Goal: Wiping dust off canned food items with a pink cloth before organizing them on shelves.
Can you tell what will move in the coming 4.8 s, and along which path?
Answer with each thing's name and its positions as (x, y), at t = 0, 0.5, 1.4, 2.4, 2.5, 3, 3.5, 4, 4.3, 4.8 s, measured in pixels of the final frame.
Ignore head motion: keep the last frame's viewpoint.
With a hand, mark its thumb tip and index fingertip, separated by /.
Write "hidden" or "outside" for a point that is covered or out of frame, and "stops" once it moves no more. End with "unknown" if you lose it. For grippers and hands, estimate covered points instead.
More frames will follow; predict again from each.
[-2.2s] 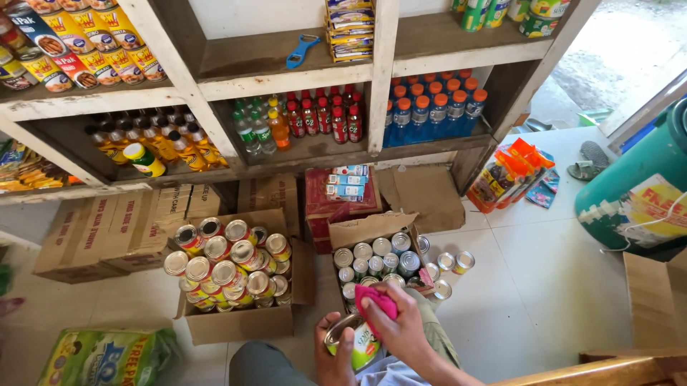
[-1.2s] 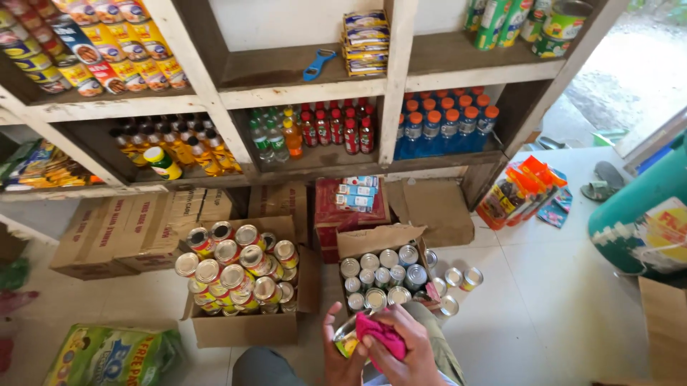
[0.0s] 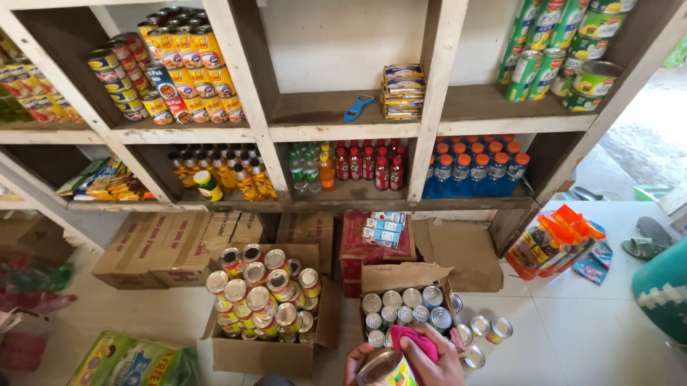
pink cloth: (414, 343) (400, 378) (416, 342) (409, 347) (405, 363) (411, 360) (419, 353) (414, 351) (413, 345) (418, 354)
right hand: (400, 342)/(400, 337) (388, 377)/(397, 369) (405, 343)/(402, 336) (397, 351)/(404, 344) (391, 366)/(401, 359) (397, 360)/(403, 355) (408, 342)/(406, 339) (400, 351)/(406, 347) (399, 349)/(408, 343) (407, 345)/(405, 342)

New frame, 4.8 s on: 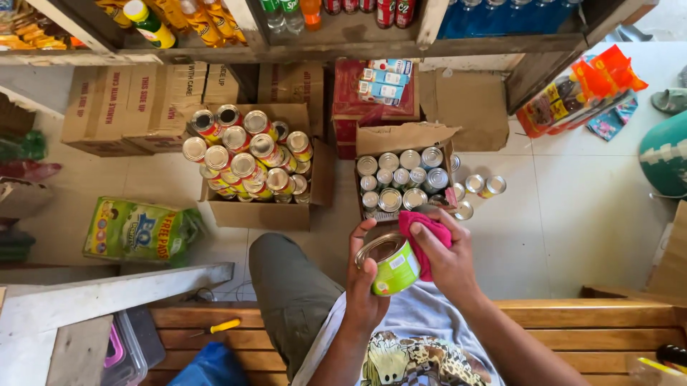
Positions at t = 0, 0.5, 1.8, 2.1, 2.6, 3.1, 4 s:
pink cloth: (425, 237) (424, 243) (433, 237) (428, 244) (425, 236) (430, 258) (417, 284)
left hand: (373, 263)/(373, 221) (390, 256)/(374, 224) (372, 259)/(383, 225) (398, 268)/(380, 223) (388, 268)/(386, 228) (386, 261)/(391, 229) (378, 252)/(394, 231)
right hand: (414, 229)/(411, 223) (411, 240)/(413, 227) (423, 230)/(421, 226) (415, 237)/(417, 234) (414, 233)/(415, 231) (415, 254)/(421, 247) (407, 281)/(412, 271)

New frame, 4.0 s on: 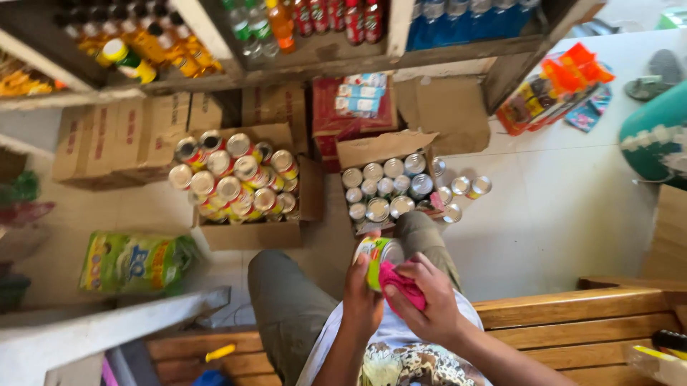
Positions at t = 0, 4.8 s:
short can with lime-green label: (378, 263) outside
left hand: (364, 258)/(379, 236) outside

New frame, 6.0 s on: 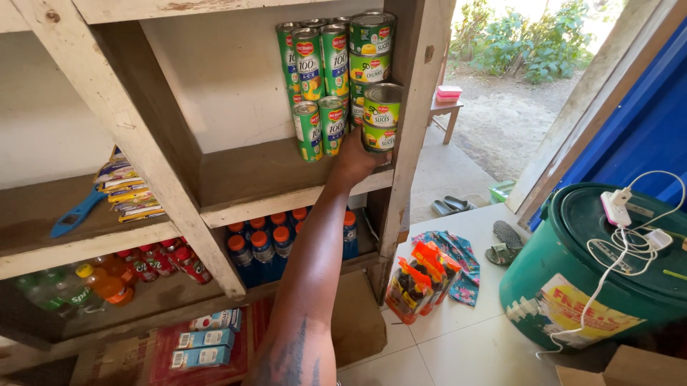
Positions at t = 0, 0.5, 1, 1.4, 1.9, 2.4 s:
left hand: (392, 155)/(373, 132) (390, 159)/(367, 128) outside outside outside outside

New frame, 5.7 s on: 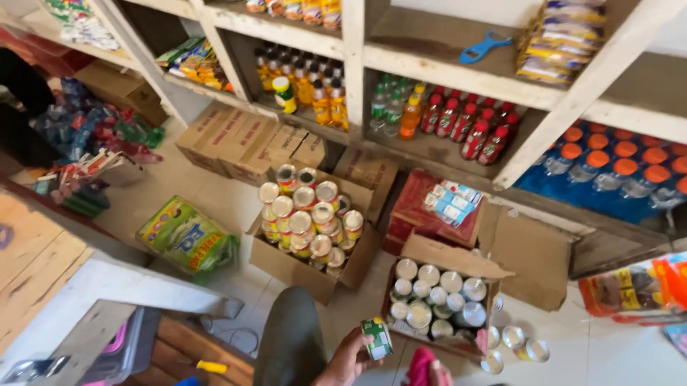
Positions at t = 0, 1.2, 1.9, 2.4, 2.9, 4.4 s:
pink cloth: (422, 367) (373, 384) (374, 382) (391, 365) (371, 381) outside
dark green pineapple slices can: (377, 338) (346, 361) (356, 355) (362, 362) (367, 360) (423, 380)
left hand: (368, 341)/(377, 327) (371, 335)/(389, 336) (374, 334)/(393, 343) (370, 333)/(391, 341) (370, 331)/(391, 338) (381, 324)/(412, 317)
right hand: (441, 364)/(428, 355) (362, 377)/(370, 368) (366, 377)/(374, 365) (380, 365)/(388, 358) (365, 378)/(371, 369) (385, 375)/(400, 361)

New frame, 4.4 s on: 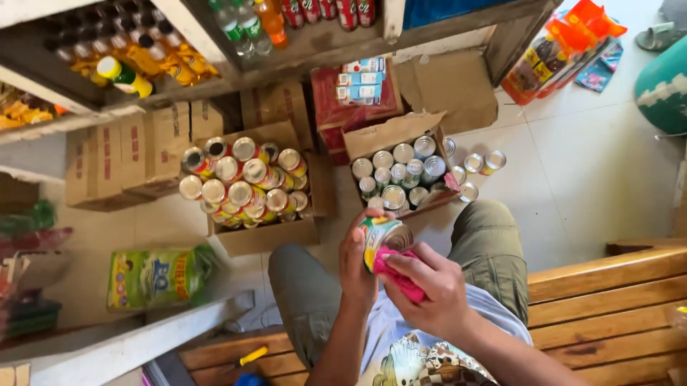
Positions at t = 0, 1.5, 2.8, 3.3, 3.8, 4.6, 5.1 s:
pink cloth: (400, 274) (444, 280) (431, 295) (449, 272) (428, 295) (424, 274) (447, 297)
dark green pineapple slices can: (384, 242) (376, 248) (398, 249) (415, 259) (417, 258) (409, 261) (386, 254)
left hand: (357, 235)/(381, 214) (332, 232)/(366, 208) (366, 233)/(395, 213) (388, 235)/(416, 227) (389, 232)/(423, 232) (384, 236)/(413, 231) (350, 226)/(389, 218)
right hand: (383, 273)/(388, 253) (435, 276)/(431, 250) (417, 296)/(406, 284) (427, 265)/(429, 247) (419, 300)/(409, 290) (413, 270)/(409, 258) (430, 304)/(425, 288)

